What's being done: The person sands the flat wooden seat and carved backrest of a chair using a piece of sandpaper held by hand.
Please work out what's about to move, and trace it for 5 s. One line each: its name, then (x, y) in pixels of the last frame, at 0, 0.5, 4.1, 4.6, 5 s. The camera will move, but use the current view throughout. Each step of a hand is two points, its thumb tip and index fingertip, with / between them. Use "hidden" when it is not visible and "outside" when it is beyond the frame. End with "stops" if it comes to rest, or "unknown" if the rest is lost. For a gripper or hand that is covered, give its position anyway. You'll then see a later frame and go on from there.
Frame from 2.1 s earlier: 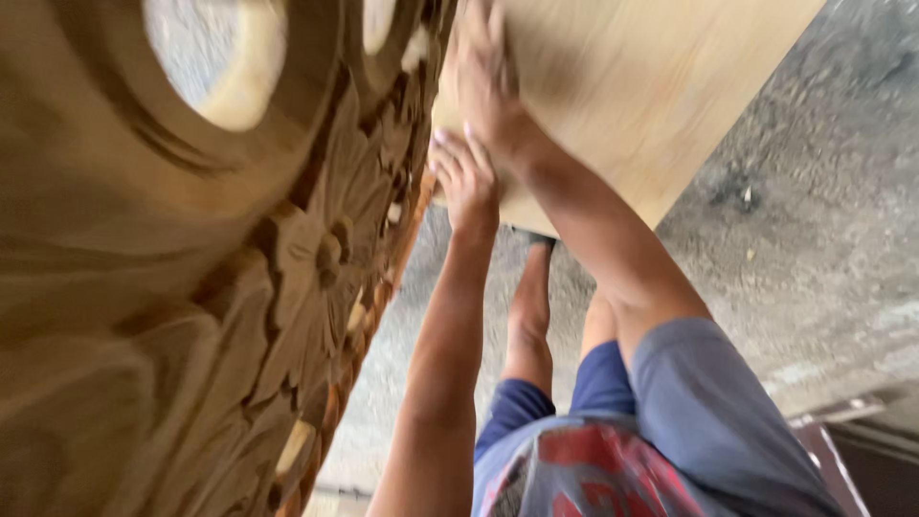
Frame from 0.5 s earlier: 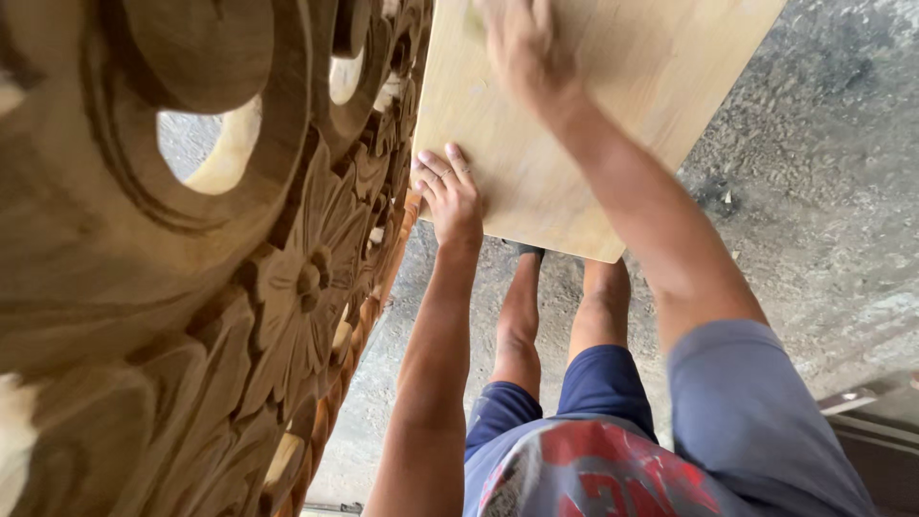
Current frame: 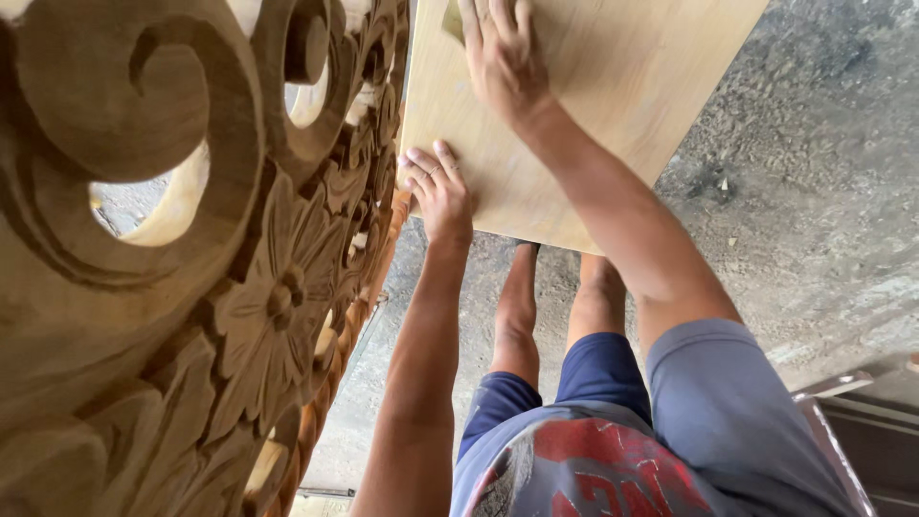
folded piece of sandpaper: (459, 19) hidden (473, 98) hidden hidden
right hand: (477, 10)/(480, 0) (471, 48)/(466, 31) (524, 62)/(528, 56) unknown

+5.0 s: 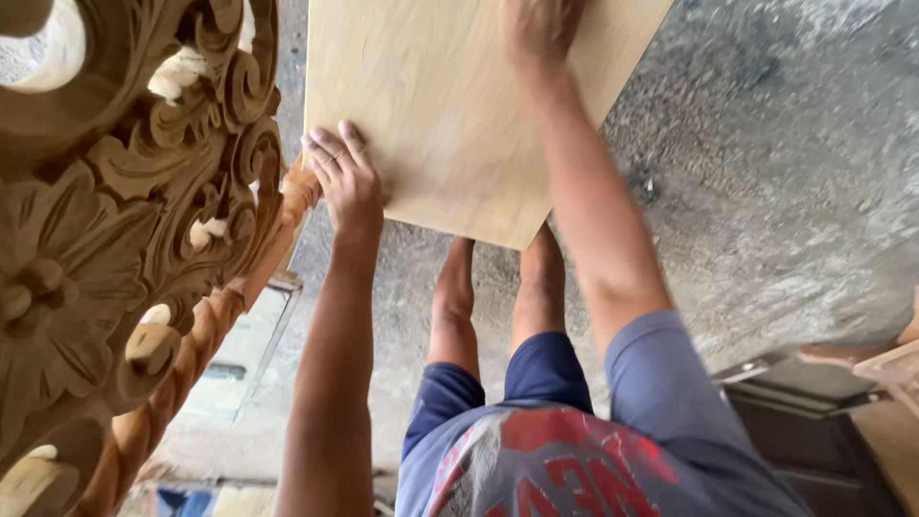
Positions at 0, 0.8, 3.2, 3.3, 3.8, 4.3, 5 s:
folded piece of sandpaper: hidden (476, 47) hidden (549, 54) (608, 34) (615, 50) (556, 12)
left hand: (349, 157)/(335, 125) (400, 85)/(419, 26) (399, 90)/(428, 21) (401, 94)/(415, 21) (384, 106)/(412, 37) (395, 93)/(415, 15) (389, 87)/(416, 13)

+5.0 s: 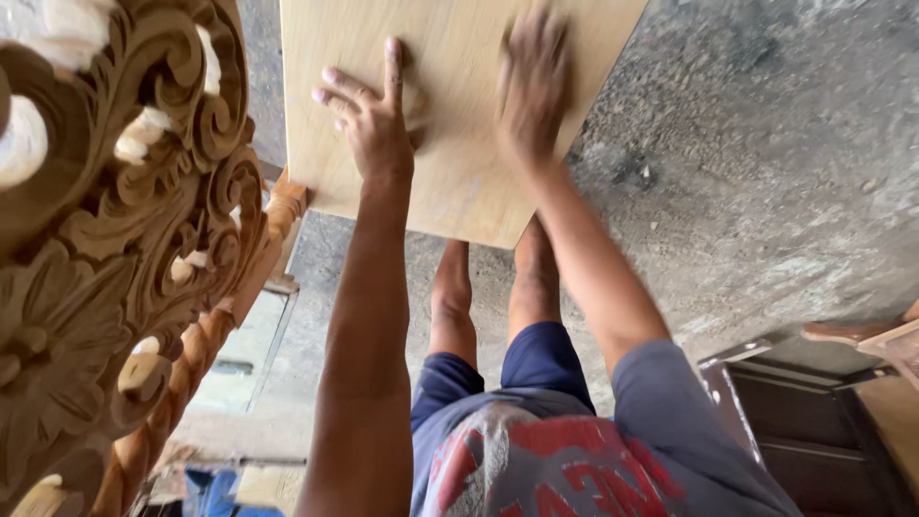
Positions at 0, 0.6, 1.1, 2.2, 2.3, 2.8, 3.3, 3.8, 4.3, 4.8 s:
folded piece of sandpaper: (526, 37) (546, 53) (562, 66) (535, 96) (531, 116) (471, 216) (481, 213) (493, 210) (554, 101) (529, 214)
left hand: (367, 112)/(387, 44) (370, 113)/(378, 63) (402, 187)/(359, 171) (507, 242)/(471, 255) (512, 240)/(473, 254) (496, 243)/(470, 257) (502, 241)/(480, 248) (506, 246)/(481, 250) (509, 247)/(480, 257) (591, 275)/(570, 279)
right hand: (513, 66)/(523, 23) (535, 75)/(542, 74) (557, 95)/(549, 67) (551, 113)/(517, 125) (542, 117)/(507, 129) (483, 215)/(460, 222) (477, 202)/(473, 189) (505, 214)/(483, 220) (573, 107)/(541, 117) (544, 212)/(517, 228)

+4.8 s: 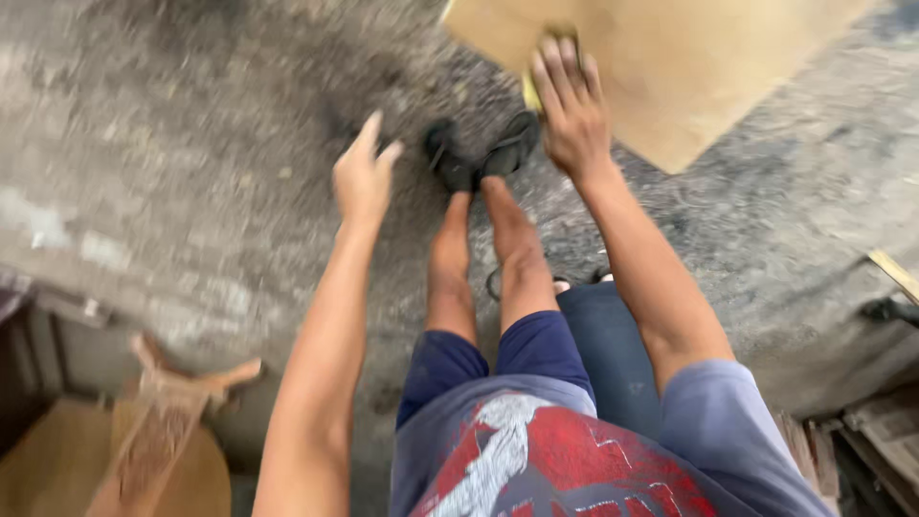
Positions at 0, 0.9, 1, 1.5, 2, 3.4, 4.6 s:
folded piece of sandpaper: (549, 69) (752, 123) (781, 71) outside outside outside outside
left hand: (397, 150)/(375, 117) (652, 121)/(692, 47) (688, 88)/(743, 2) (736, 38)/outside (726, 50)/outside (733, 55)/outside (723, 48)/outside
right hand: (539, 90)/(529, 48) (720, 142)/(754, 112) (758, 82)/(784, 43) outside outside outside outside

